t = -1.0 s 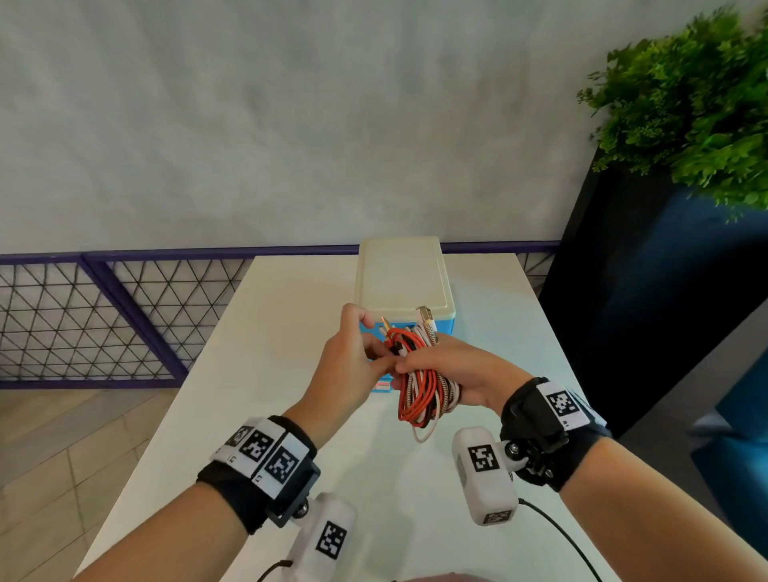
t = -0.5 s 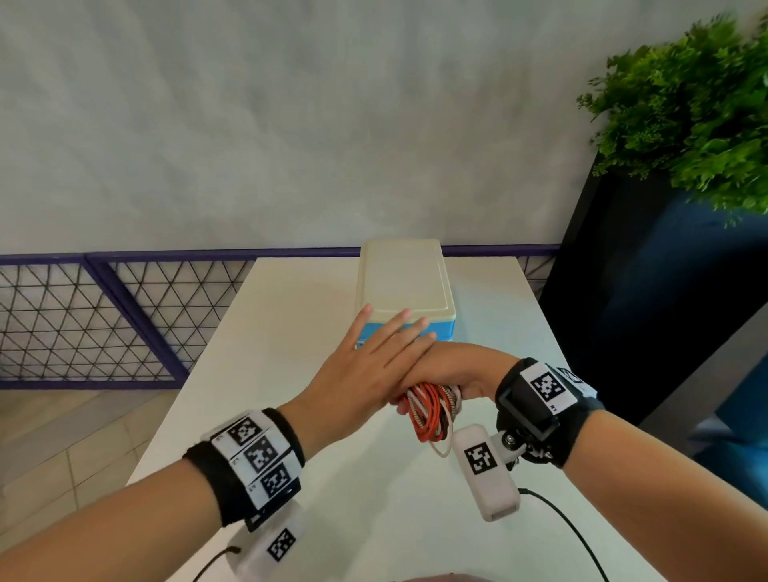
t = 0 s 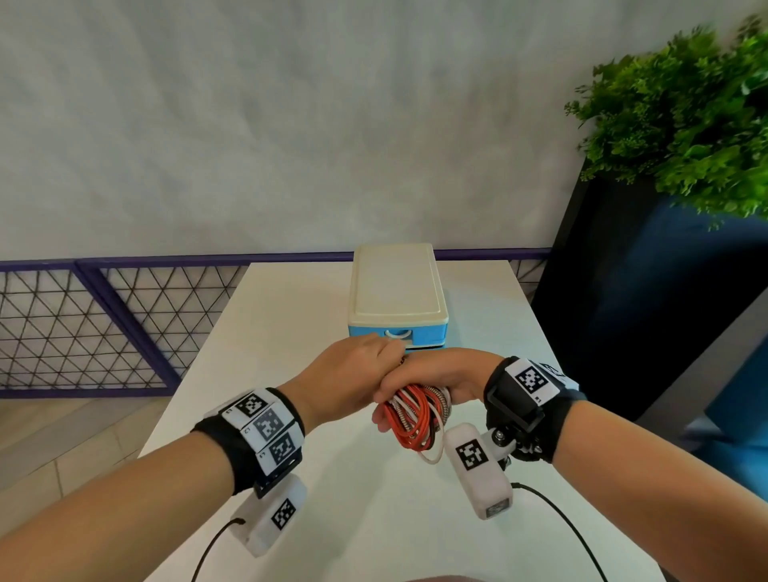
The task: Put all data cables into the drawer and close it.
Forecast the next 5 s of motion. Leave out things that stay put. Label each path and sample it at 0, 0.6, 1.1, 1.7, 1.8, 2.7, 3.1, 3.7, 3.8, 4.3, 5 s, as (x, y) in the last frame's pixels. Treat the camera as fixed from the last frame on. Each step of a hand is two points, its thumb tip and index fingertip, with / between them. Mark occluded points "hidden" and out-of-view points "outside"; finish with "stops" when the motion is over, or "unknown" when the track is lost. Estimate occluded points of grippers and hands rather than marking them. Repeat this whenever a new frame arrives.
bundle of red, white and black data cables: (415, 410) (378, 376) (384, 393) (391, 358) (392, 367) (412, 358) (401, 369) (401, 361) (401, 361) (399, 362) (386, 354)
blue plastic drawer: (398, 335) (398, 335) (398, 335) (393, 362) (394, 357) (392, 378) (395, 383) (403, 379) stops
left hand: (393, 381)/(391, 371) (369, 394)/(373, 381) (386, 419)/(388, 404) (351, 318)/(372, 311) (359, 317)/(371, 310) (375, 396)/(382, 312) (374, 391)/(398, 325) (379, 385)/(395, 330) (381, 384)/(395, 329) (380, 387)/(396, 331) (380, 403)/(379, 313)
right hand: (373, 401)/(370, 411) (394, 424)/(384, 345) (414, 405)/(409, 385) (412, 375)/(407, 353) (416, 392)/(409, 369) (418, 372)/(431, 371) (376, 341)/(381, 337) (432, 354)/(417, 345) (432, 347)/(418, 345) (413, 367)/(399, 330) (398, 376)/(382, 365)

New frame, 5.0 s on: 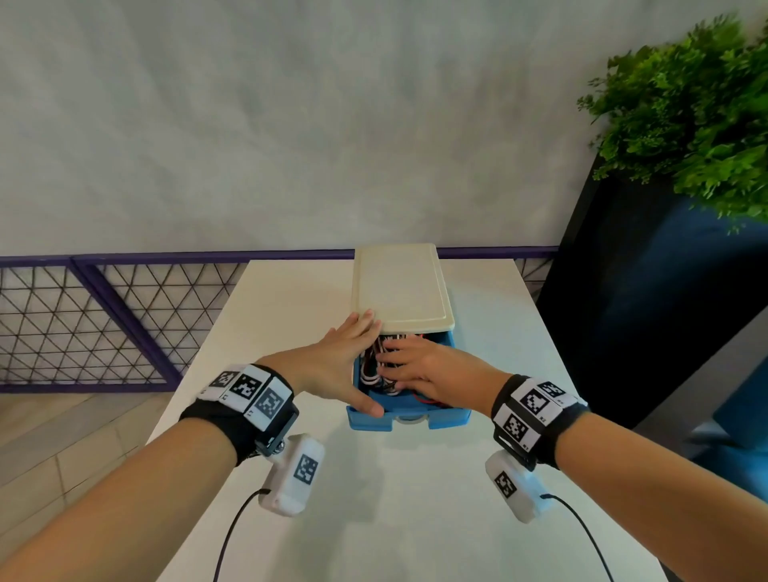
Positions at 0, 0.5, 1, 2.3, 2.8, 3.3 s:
blue plastic drawer: (407, 389) (407, 389) (400, 387) (402, 351) stops
left hand: (382, 417)/(381, 320) (386, 432)/(382, 320) (380, 420)/(385, 318) (382, 359)/(378, 330) (370, 351)/(375, 331) (369, 345)/(378, 328)
right hand: (401, 387)/(384, 375) (433, 406)/(412, 364) (416, 380)/(406, 351) (445, 333)/(420, 323) (436, 347)/(431, 312) (436, 334)/(429, 316)

